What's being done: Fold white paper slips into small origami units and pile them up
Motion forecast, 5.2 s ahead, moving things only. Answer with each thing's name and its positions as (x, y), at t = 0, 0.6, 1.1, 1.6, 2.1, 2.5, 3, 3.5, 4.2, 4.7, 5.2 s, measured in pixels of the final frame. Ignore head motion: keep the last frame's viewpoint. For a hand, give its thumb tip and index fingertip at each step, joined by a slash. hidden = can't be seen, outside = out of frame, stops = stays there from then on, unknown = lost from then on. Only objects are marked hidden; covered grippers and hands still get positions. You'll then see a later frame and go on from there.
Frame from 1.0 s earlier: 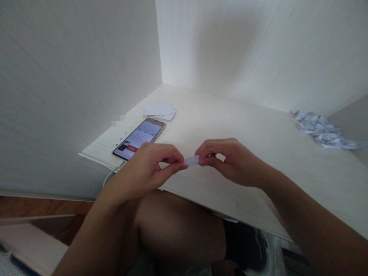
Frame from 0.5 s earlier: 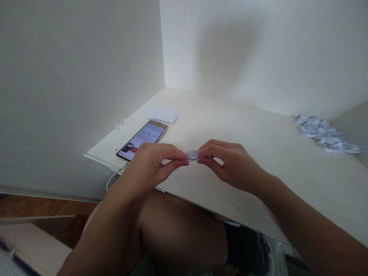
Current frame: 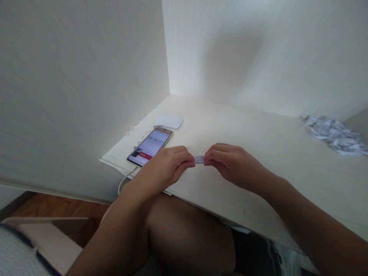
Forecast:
small folded white paper unit: (199, 159) (195, 166) (191, 162) (197, 153) (201, 155) (203, 154) (219, 157) (273, 158) hidden hidden outside
left hand: (191, 161)/(193, 167) (192, 173)/(189, 176) (189, 167)/(187, 171) (198, 164)/(199, 157) (198, 161)/(201, 161) (199, 157)/(200, 159) (200, 158)/(198, 161) (216, 167)/(209, 154) (224, 184)/(222, 181) (223, 189)/(221, 187) (224, 191)/(221, 187)
right hand: (211, 159)/(205, 166) (207, 168)/(205, 174) (208, 164)/(203, 171) (204, 160)/(202, 162) (205, 160)/(201, 164) (200, 163)/(197, 164) (203, 162)/(199, 168) (256, 158)/(255, 158) unknown

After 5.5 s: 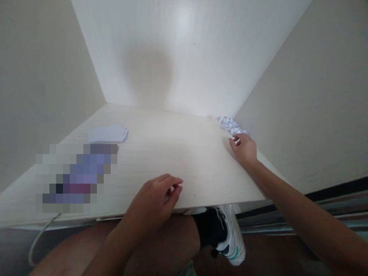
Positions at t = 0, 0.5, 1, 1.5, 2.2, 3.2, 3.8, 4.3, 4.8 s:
white paper slip: (107, 134) (107, 134) (98, 132) (98, 132) (98, 133) (104, 123) (159, 128) (148, 128) (164, 135)
left hand: (180, 186)/(184, 185) (112, 170)/(75, 145) (76, 172)/(42, 154) (68, 167)/(37, 147) (178, 207)/(174, 208) (148, 162)/(150, 161) (154, 134)/(148, 130) (139, 126)/(130, 127) (156, 135)/(156, 123)
right hand: (230, 139)/(231, 137) (113, 134)/(112, 119) (105, 141)/(101, 125) (102, 142)/(100, 126) (102, 140)/(107, 133) (114, 123)/(111, 112) (161, 130)/(162, 133) (161, 139)/(160, 133) (166, 126)/(165, 128)

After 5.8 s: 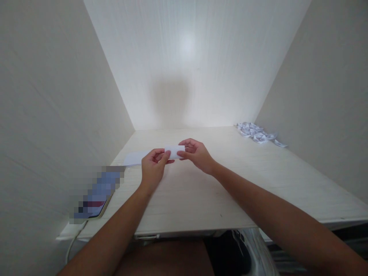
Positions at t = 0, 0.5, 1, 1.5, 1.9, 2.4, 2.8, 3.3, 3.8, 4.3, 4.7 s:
left hand: (171, 151)/(167, 152) (172, 152)/(166, 143) (172, 151)/(166, 148) (171, 151)/(166, 148) stops

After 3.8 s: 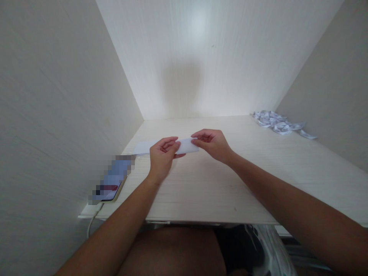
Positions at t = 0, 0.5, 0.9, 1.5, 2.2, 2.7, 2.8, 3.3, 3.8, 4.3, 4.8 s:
white paper slip: (186, 146) (185, 147) (185, 147) (182, 149) (182, 148) (183, 147) (183, 147) (187, 148) (188, 148) (189, 154) (187, 154)
left hand: (182, 141)/(177, 138) (182, 142)/(178, 140) (181, 142)/(177, 140) (180, 141)/(176, 140) (179, 141)/(176, 139) (178, 140)/(175, 139) (179, 141)/(176, 139) (183, 145)/(181, 142) (185, 144)/(179, 142) (187, 148)/(183, 145) (183, 150)/(183, 146)
right hand: (191, 141)/(191, 138) (192, 142)/(189, 141) (192, 144)/(190, 141) (192, 149)/(189, 143) (192, 144)/(188, 143) (189, 144)/(188, 141) (190, 144)/(189, 141) (194, 142)/(190, 143) (193, 142)/(190, 142) (190, 147)/(192, 150) (189, 151)/(189, 155)

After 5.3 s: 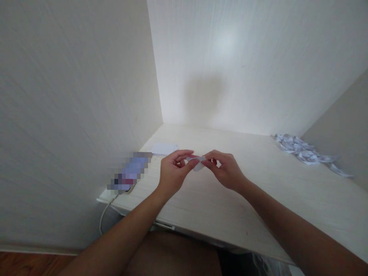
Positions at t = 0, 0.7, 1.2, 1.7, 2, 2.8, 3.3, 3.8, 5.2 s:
white paper slip: (198, 163) (198, 162) (198, 161) (198, 162) (206, 155) (220, 147) stops
left hand: (200, 159)/(194, 153) (193, 154)/(187, 144) (193, 156)/(188, 146) (196, 157)/(191, 148) (206, 155)/(198, 145) (218, 144)/(212, 136) (216, 147)/(210, 136) (217, 148)/(207, 134) (217, 153)/(208, 135)
right hand: (202, 159)/(201, 163) (202, 160)/(204, 165) (201, 161)/(203, 165) (202, 161)/(204, 165) (209, 155)/(210, 158) (223, 146)/(226, 149) stops

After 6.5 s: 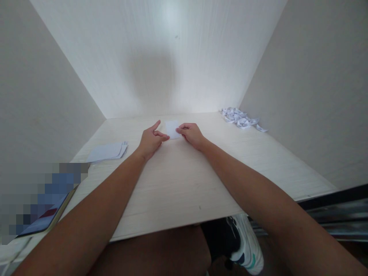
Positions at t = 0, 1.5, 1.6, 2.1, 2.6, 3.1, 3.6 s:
left hand: (172, 137)/(160, 121) (169, 133)/(159, 121) (169, 133)/(160, 121) (167, 129)/(159, 120) (167, 128)/(161, 123) (165, 126)/(155, 118) (169, 130)/(167, 129)

